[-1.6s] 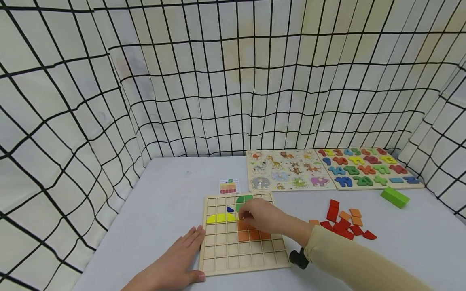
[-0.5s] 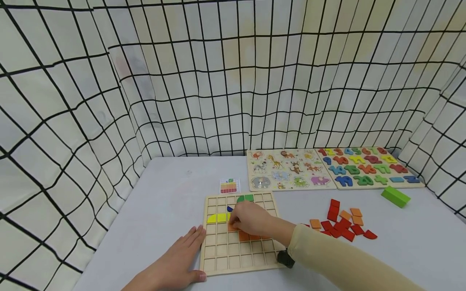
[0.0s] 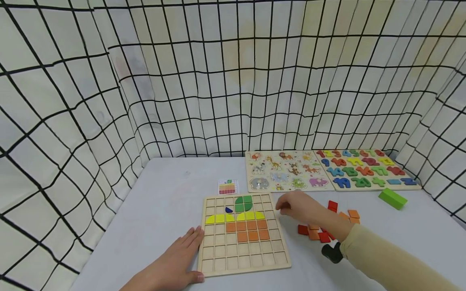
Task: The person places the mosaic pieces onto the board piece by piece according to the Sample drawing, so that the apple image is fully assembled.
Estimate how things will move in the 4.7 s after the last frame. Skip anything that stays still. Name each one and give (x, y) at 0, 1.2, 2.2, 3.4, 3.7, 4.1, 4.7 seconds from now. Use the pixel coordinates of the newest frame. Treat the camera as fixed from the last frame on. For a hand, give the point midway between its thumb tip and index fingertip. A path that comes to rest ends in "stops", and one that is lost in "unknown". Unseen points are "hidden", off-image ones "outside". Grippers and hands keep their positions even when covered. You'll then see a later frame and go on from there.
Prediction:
orange square tile: (313, 226) (292, 216) (231, 238) stops
orange square tile: (353, 213) (353, 213) (353, 213) (353, 213) (353, 213) (354, 210) (257, 217)
right hand: (269, 213) (280, 217) (222, 235) (338, 209) (343, 212) (342, 209) (249, 214)

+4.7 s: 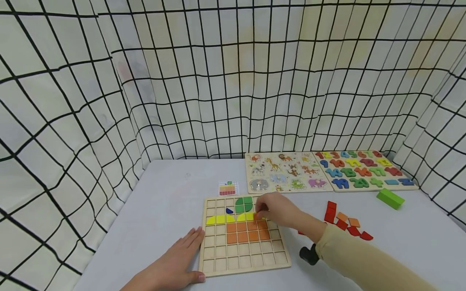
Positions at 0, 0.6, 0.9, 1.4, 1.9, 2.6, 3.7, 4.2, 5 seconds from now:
orange square tile: (257, 217) (222, 227) stops
orange square tile: (313, 233) (313, 233) (313, 233) (313, 233) (313, 233) (312, 234) (221, 237) stops
right hand: (249, 215) (213, 223) (212, 226) (215, 227) (271, 214) (300, 234) (212, 234) (211, 237) (304, 206)

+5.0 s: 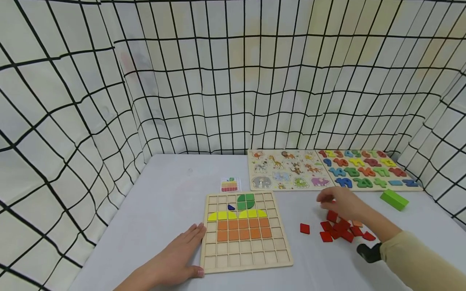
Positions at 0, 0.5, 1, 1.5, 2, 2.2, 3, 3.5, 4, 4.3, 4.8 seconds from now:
orange square tile: hidden (343, 215) (342, 210) (256, 218) (212, 226) stops
orange square tile: (358, 224) (358, 224) (358, 224) (358, 224) (358, 224) (358, 224) (358, 224) (358, 224) (356, 222) (356, 221) (283, 211)
right hand: (307, 205) (332, 214) (327, 210) (246, 215) (203, 221) (202, 222) (224, 214) (314, 209) (344, 220) (343, 217) (273, 210)

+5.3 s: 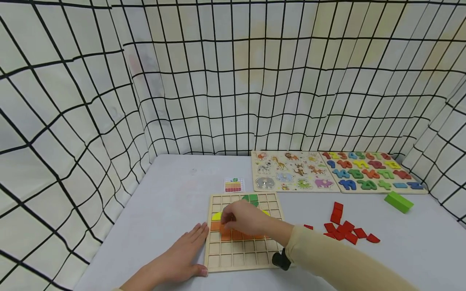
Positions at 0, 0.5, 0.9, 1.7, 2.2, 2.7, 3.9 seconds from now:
orange square tile: (224, 229) (215, 236) stops
red square tile: (338, 205) (338, 205) (338, 205) (338, 205) (338, 205) (327, 198) (214, 247)
right hand: (215, 226) (205, 233) (206, 234) (317, 198) (327, 204) (316, 202) (206, 243)

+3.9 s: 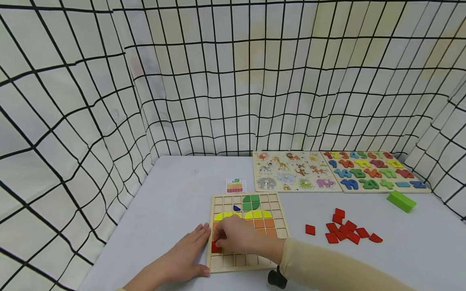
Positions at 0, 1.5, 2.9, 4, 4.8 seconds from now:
red square tile: (310, 230) (310, 230) (238, 242) (228, 247) (228, 247)
right hand: (208, 243) (292, 221) (229, 239) (231, 237) (328, 211)

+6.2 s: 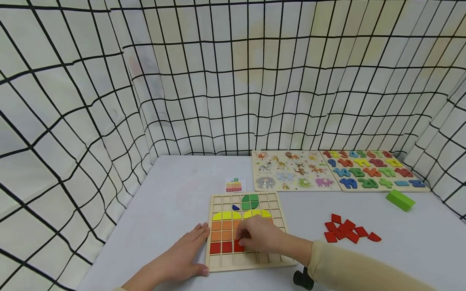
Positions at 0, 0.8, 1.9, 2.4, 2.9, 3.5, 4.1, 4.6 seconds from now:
red square tile: (336, 218) (336, 218) (333, 217) (280, 225) (250, 245) stops
red square tile: (331, 227) (331, 227) (331, 227) (331, 227) (331, 227) (331, 227) (330, 226) (318, 220)
right hand: (230, 242) (260, 228) (323, 217) (272, 224) (240, 241) (266, 229) (318, 225) (304, 223)

